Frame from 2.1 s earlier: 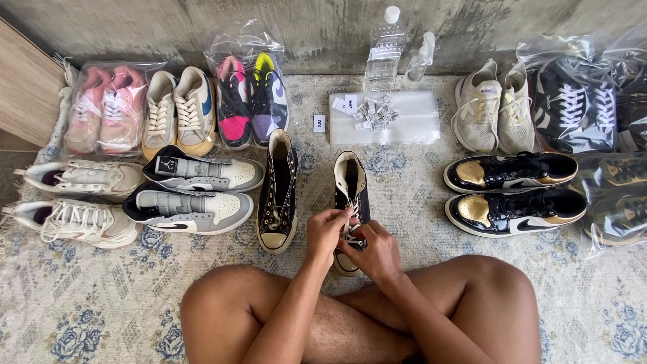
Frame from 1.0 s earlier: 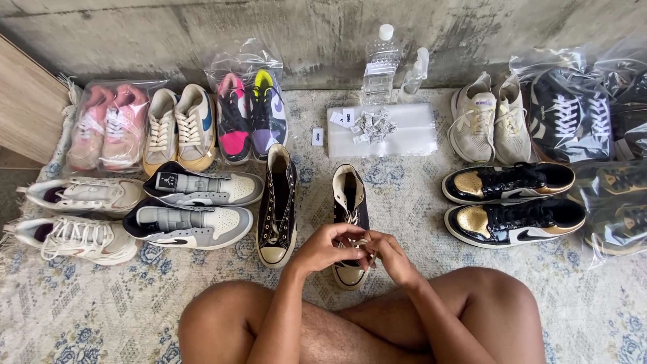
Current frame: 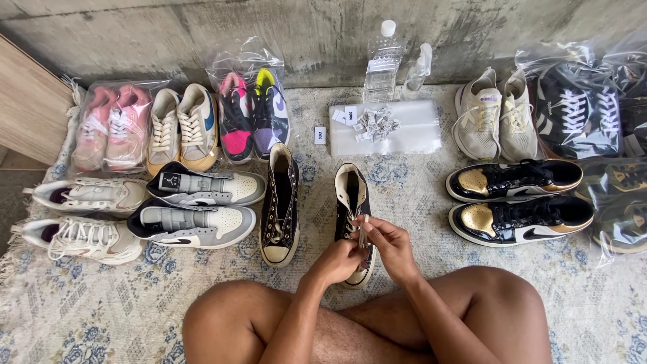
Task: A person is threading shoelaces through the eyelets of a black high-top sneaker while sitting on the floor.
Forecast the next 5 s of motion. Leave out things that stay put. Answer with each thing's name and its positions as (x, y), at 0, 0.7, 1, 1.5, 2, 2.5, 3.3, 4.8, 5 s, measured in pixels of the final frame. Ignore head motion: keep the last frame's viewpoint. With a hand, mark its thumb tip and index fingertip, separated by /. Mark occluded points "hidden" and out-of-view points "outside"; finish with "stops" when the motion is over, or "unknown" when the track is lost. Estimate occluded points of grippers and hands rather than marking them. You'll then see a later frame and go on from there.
left hand: (366, 256)/(364, 265) (363, 253)/(350, 238) (355, 229)/(347, 232) (346, 212)/(339, 217) (339, 199)/(340, 207) (340, 197)/(342, 204) (343, 198)/(343, 205) (343, 196)/(343, 202) (366, 213)/(344, 184)
right hand: (366, 225)/(359, 215) (360, 231)/(365, 229) (358, 233)/(362, 235) (370, 219)/(365, 214) (376, 196)/(368, 191) (362, 207)/(361, 197) (361, 200)/(362, 185) (366, 192)/(368, 188) (364, 191)/(364, 186)

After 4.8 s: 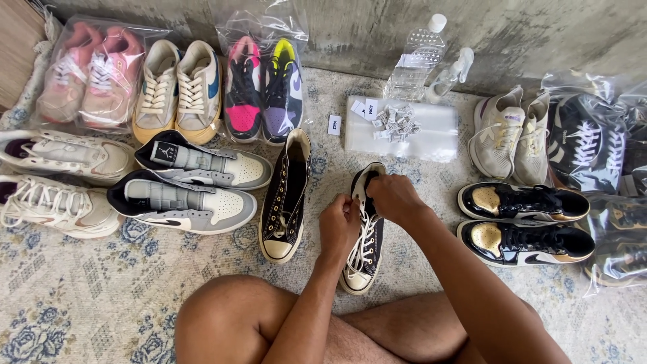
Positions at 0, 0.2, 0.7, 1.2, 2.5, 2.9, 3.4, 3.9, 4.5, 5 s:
black high-top sneaker with white laces: (363, 229) (366, 227) (371, 227) (370, 227) (377, 222) (370, 222) stops
left hand: (358, 204)/(357, 210) (382, 225)/(361, 191) (377, 240)/(352, 204) (375, 238)/(352, 205) (386, 255)/(361, 210) (377, 254)/(350, 210) (376, 252)/(348, 212) (378, 253)/(349, 213) (377, 232)/(362, 227) (370, 230)/(365, 235)
right hand: (379, 200)/(381, 196) (377, 199)/(379, 194) (378, 193)/(375, 192) (382, 195)/(379, 193) (384, 191)/(381, 195) (373, 194)/(377, 201) (378, 189)/(384, 194) (381, 194)/(379, 190) (382, 191)/(379, 185) (383, 187)/(381, 186)

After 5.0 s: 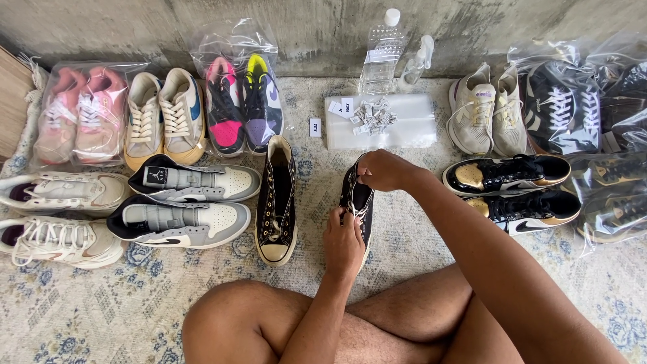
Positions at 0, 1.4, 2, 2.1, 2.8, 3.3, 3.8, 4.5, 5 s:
left hand: (357, 220)/(353, 225) (360, 220)/(351, 221) (350, 189)/(361, 171) (346, 188)/(361, 173) (344, 182)/(355, 180) (347, 181)/(351, 179) (345, 193)/(350, 180) (348, 188)/(355, 172) (332, 185)/(326, 195)
right hand: (362, 177)/(360, 177) (366, 187)/(363, 180) (375, 194)/(364, 177) (378, 192)/(366, 174) (374, 187)/(362, 180) (375, 192)/(371, 188) (371, 196)/(363, 188) (367, 192)/(361, 179) (377, 208)/(391, 198)

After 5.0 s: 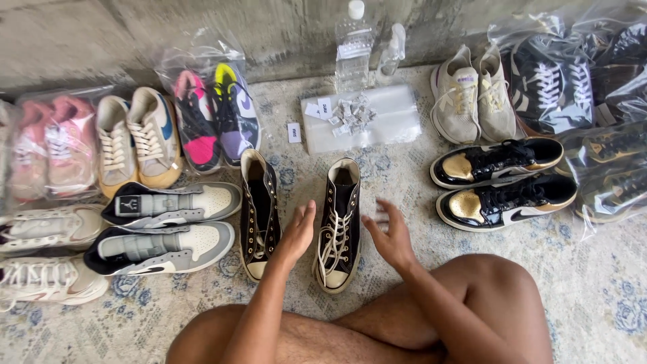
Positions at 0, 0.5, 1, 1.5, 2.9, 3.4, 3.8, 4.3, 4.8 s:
black high-top sneaker with white laces: (338, 225) (342, 226) (356, 220) (345, 228) (342, 229) (338, 229) stops
left hand: (312, 199)/(310, 207) (300, 212)/(317, 232) (321, 221)/(336, 225) (316, 219)/(318, 225) (320, 222)/(320, 222) (313, 211)/(319, 224) (310, 223)/(317, 223) (314, 215)/(319, 214) (315, 203)/(316, 206)
right hand: (362, 218)/(378, 202) (359, 221)/(362, 221) (353, 231)/(359, 225) (348, 237)/(360, 220) unknown

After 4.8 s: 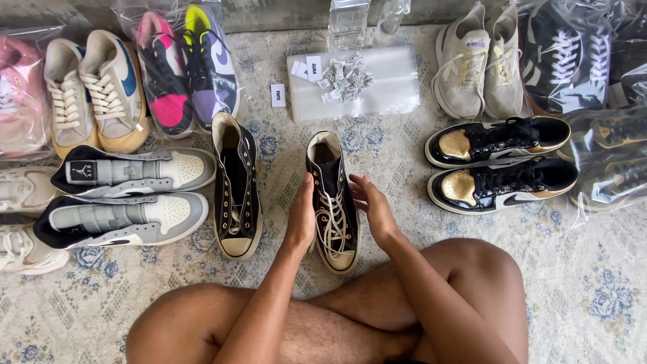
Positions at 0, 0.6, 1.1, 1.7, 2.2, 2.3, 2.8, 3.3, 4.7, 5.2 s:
black high-top sneaker with white laces: (333, 202) (321, 202) (337, 184) (345, 176) (321, 174) (316, 174) (304, 174) (309, 175) (357, 209) (352, 218)
left hand: (311, 169)/(312, 171) (347, 187)/(319, 180) (348, 196)/(316, 161) (312, 212)/(320, 156) (282, 196)/(289, 165) (295, 197)/(292, 166) (316, 177)/(288, 155) (310, 176)/(287, 156) (339, 193)/(337, 149) (328, 173)/(314, 145)
right hand: (366, 175)/(348, 176) (359, 184)/(347, 168) (375, 194)/(359, 159) (388, 217)/(370, 153) (382, 223)/(365, 158) (378, 226)/(363, 158) (349, 235)/(339, 177) (334, 211)/(332, 175) (386, 175)/(379, 152) (399, 186)/(387, 173)

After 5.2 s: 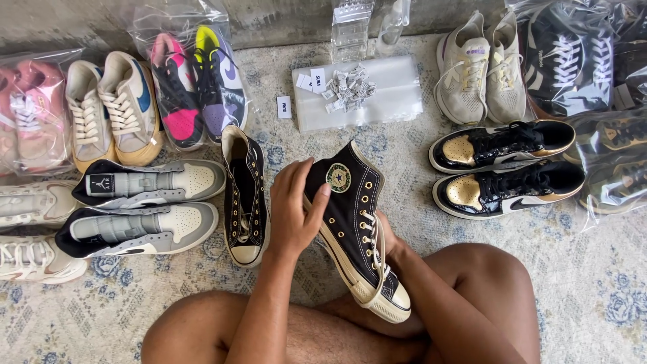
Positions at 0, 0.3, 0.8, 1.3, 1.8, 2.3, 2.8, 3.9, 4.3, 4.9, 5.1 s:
black high-top sneaker with white laces: (354, 227) (360, 223) (364, 209) (342, 209) (335, 203) (329, 202) (329, 204) (344, 213) (343, 211) (342, 206) (341, 214)
left hand: (328, 184)/(314, 157) (355, 203)/(326, 157) (370, 231)/(352, 171) (364, 212)/(334, 160) (330, 184)/(325, 183) (308, 174)/(299, 145) (293, 169)/(298, 164) (342, 219)/(331, 215) (339, 225)/(342, 237) (346, 235)/(355, 247) (341, 236)/(356, 245)
right hand: (400, 195)/(388, 183) (394, 185)/(376, 175) (388, 181)/(362, 179) (355, 194)/(368, 161) (349, 197)/(358, 162) (351, 201)/(352, 170) (349, 203)/(347, 173) (362, 191)/(362, 163) (357, 191)/(357, 162) (358, 196)/(353, 174) (364, 207)/(361, 187)

